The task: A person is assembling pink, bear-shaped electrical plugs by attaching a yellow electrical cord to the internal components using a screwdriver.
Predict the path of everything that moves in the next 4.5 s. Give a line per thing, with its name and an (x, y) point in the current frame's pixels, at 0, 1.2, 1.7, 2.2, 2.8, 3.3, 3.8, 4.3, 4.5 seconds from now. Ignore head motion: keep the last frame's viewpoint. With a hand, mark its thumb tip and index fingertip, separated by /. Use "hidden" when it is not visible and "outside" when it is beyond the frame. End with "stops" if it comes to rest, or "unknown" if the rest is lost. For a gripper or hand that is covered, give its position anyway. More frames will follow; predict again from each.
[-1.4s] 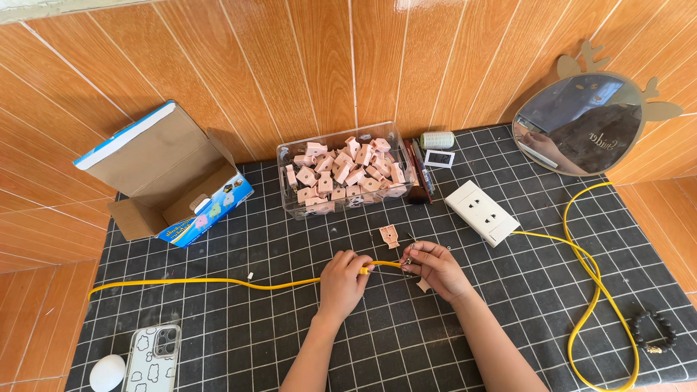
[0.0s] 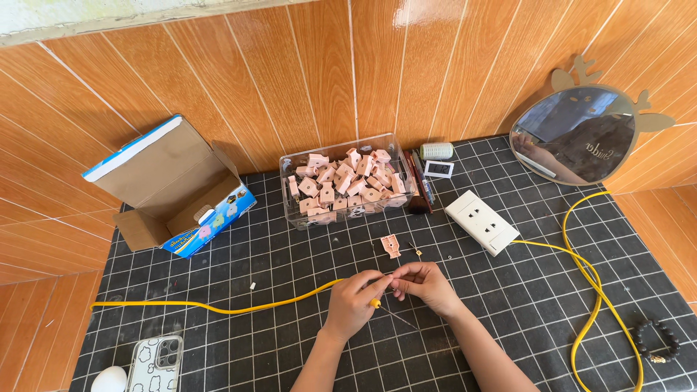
yellow-handled screwdriver: (377, 304) (308, 263) (309, 263) (311, 262) (316, 263) (359, 283) (373, 292) (368, 292) (315, 284)
yellow electrical cord: (232, 311) (218, 308) stops
pink plug base half: hidden hidden hidden (435, 285) (414, 260) (399, 270) (396, 279) (397, 281) (403, 275)
metal plug pin: (394, 279) (320, 247) (321, 248) (322, 247) (329, 250) (379, 271) (383, 276) (385, 278) (394, 270)
left hand: (380, 283)/(389, 278) (318, 253)/(318, 250) (319, 254)/(319, 250) (320, 255)/(321, 250) (327, 256)/(327, 250) (369, 276)/(372, 268) (373, 280)/(381, 278) (368, 279)/(374, 275) (335, 279)/(335, 271)
right hand: (393, 285)/(390, 280) (400, 267)/(398, 267) (401, 271)/(399, 270) (424, 297)/(441, 273) (419, 265)/(403, 249) (392, 279)/(384, 264) (387, 289)/(379, 276) (391, 284)/(382, 276) (398, 275)/(391, 268)

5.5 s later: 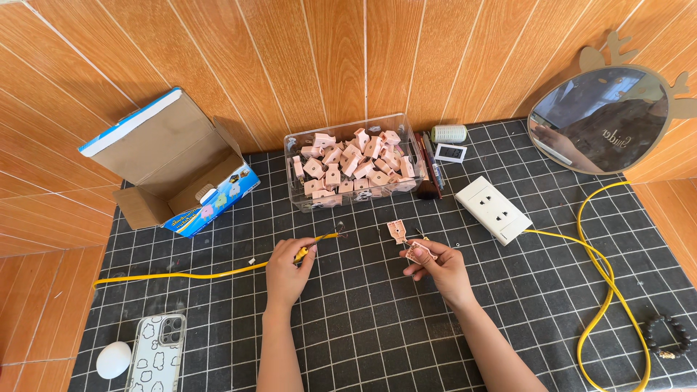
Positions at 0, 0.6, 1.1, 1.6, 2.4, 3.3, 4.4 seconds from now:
yellow-handled screwdriver: (302, 254) (372, 269) (372, 264) (373, 263) (375, 268) (378, 261) (381, 265)
left hand: (313, 248)/(314, 240) (375, 275)/(378, 263) (372, 267)/(372, 263) (378, 270)/(375, 258) (379, 270)/(378, 263) (375, 264)/(379, 257) (380, 269)/(378, 255)
right hand: (415, 248)/(408, 241) (419, 246)/(413, 235) (421, 244)/(416, 232) stops

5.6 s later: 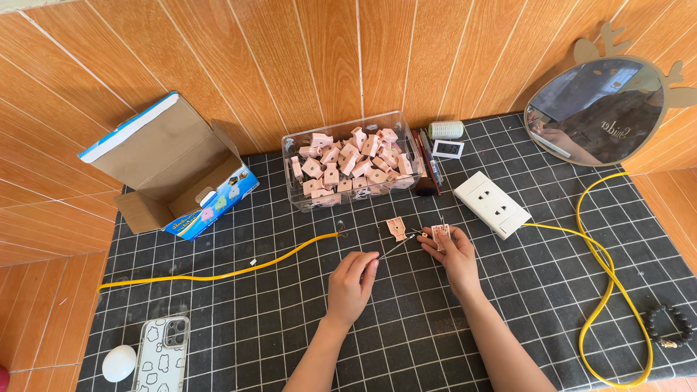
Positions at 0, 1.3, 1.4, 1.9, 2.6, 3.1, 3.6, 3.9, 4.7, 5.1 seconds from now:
yellow-handled screwdriver: (378, 259) (374, 281) (371, 279) (371, 277) (373, 279) (352, 251) (367, 266) (369, 265) (371, 265) (377, 257)
pink plug base half: (441, 234) (408, 257) (403, 260) (401, 265) (400, 266) (412, 253) (421, 243) stops
metal plug pin: (420, 234) (392, 267) (390, 266) (389, 267) (391, 268) (406, 247) (417, 235) stops
metal plug pin: (444, 226) (405, 249) (399, 252) (397, 257) (395, 260) (415, 244) (424, 235) stops
left hand: (377, 263)/(377, 255) (380, 269)/(386, 263) (377, 267)/(385, 261) (379, 267)/(388, 263) (381, 269)/(389, 263) (358, 258)/(348, 248) (371, 268)/(368, 262) (373, 267)/(370, 262) (376, 266)/(376, 263) (374, 265)/(375, 257)
right hand: (440, 230)/(433, 232) (406, 257)/(398, 260) (402, 257)/(395, 261) (401, 260)/(391, 265) (395, 276)/(391, 272) (406, 254)/(407, 253) (415, 244)/(421, 243) stops

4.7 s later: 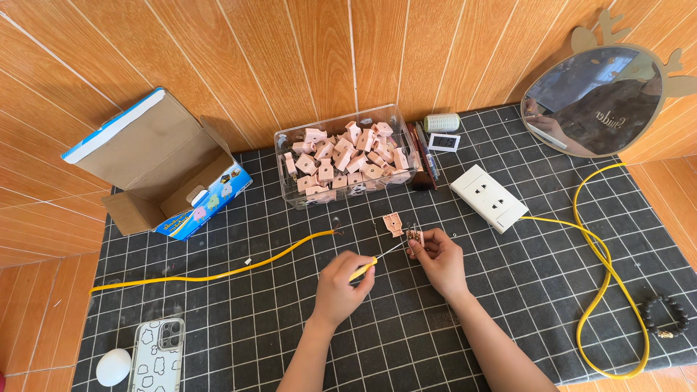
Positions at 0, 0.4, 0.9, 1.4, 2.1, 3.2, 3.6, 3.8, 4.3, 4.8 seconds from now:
yellow-handled screwdriver: (368, 265) (373, 256) (374, 259) (374, 260) (376, 255) (362, 246) (371, 257) (371, 259) (360, 251) (363, 247)
pink plug base half: (415, 241) (415, 242) (415, 241) (416, 240) (416, 240) (428, 234) (427, 234) (422, 237) (418, 237) (417, 239)
pink plug cover half: (392, 223) (392, 223) (392, 223) (392, 223) (392, 223) (392, 223) (402, 238) (405, 246) stops
metal plug pin: (409, 232) (409, 232) (410, 232) (410, 231) (411, 231) (425, 224) (422, 224) (418, 227) (413, 229) (412, 230)
metal plug pin: (417, 232) (416, 232) (416, 232) (417, 231) (418, 231) (431, 224) (430, 224) (427, 227) (422, 228) (420, 229)
left hand: (372, 265)/(372, 262) (371, 264)/(371, 256) (371, 263)/(372, 255) (369, 264)/(371, 250) (372, 264)/(377, 254) (361, 256)/(365, 240) (365, 265)/(373, 251) (368, 266)/(376, 253) (357, 260)/(361, 245) (369, 265)/(373, 249)
right hand: (410, 241)/(414, 240) (412, 243)/(414, 241) (413, 243)/(415, 241) (413, 242)/(415, 241) (413, 243)/(415, 242) (423, 233)/(425, 233) (425, 232)/(424, 231) (422, 234)/(419, 234) (417, 237)/(412, 236) (416, 238)/(411, 237)

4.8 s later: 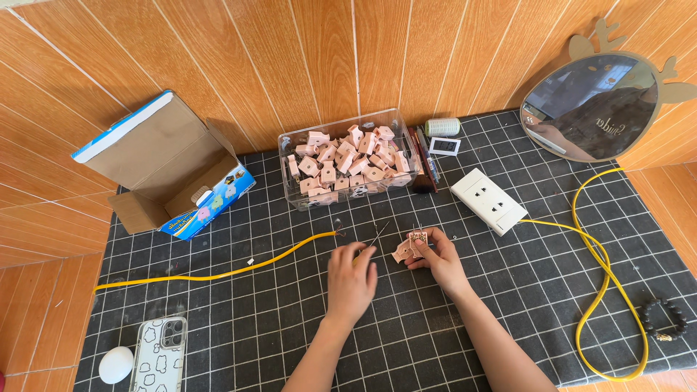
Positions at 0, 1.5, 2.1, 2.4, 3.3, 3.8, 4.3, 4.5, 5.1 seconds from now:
yellow-handled screwdriver: (365, 248) (362, 258) (362, 258) (362, 258) (362, 258) (362, 258) (374, 238) (380, 244) (354, 252)
pink plug base half: (418, 241) (416, 245) (415, 244) (408, 247) (398, 259) (401, 257) (436, 233) (434, 234) (421, 238)
pink plug cover half: (404, 250) (407, 276) (401, 273) (399, 271) (394, 259) (397, 257) (435, 230) (432, 230) (420, 234)
left hand: (371, 266)/(375, 250) (411, 295)/(407, 272) (405, 288)/(400, 270) (405, 286)/(399, 268) (396, 273)/(393, 255) (397, 273)/(397, 258) (371, 257)/(377, 248) (367, 259)/(376, 249) (374, 245)/(382, 227)
right hand: (418, 240)/(412, 239) (418, 243)/(413, 248) (416, 243)/(409, 242) (410, 249)/(402, 244) (406, 259)/(388, 247) (395, 267)/(390, 250) (432, 233)/(431, 222) (429, 232)/(428, 223) (415, 238)/(415, 229)

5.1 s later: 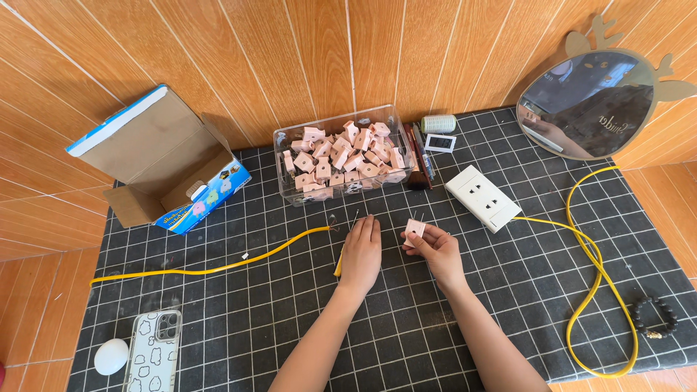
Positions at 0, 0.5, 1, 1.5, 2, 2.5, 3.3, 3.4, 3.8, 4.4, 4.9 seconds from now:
pink plug base half: (414, 233) (407, 237) (403, 239) (402, 239) (392, 248) (392, 248) (391, 246) (391, 245) (391, 246) (384, 245) (374, 242)
pink plug cover half: (414, 230) (406, 235) (403, 237) (402, 237) (389, 247) (389, 247) (387, 243) (387, 243) (386, 244) (383, 244) (372, 241)
small dark screw: (372, 230) (373, 237) (376, 240) (378, 247) (386, 250) (386, 251) hidden hidden hidden hidden hidden
left hand: (368, 240)/(376, 223) (364, 252)/(374, 240) (369, 252)/(377, 243) (373, 249)/(378, 247) (385, 251)/(382, 258) (385, 252)/(382, 261) (384, 252)/(382, 254) (385, 253)/(382, 253) (386, 252)/(379, 248) (387, 250)/(379, 237) (376, 246)/(369, 237)
right hand: (409, 233)/(409, 225) (402, 239)/(403, 231) (398, 243)/(399, 235) (397, 244)/(398, 236) (385, 257)/(384, 244) (387, 255)/(383, 244) (386, 259)/(386, 239) (386, 259)/(386, 239) (387, 259)/(387, 238) (384, 262)/(384, 236) (397, 253)/(428, 224)

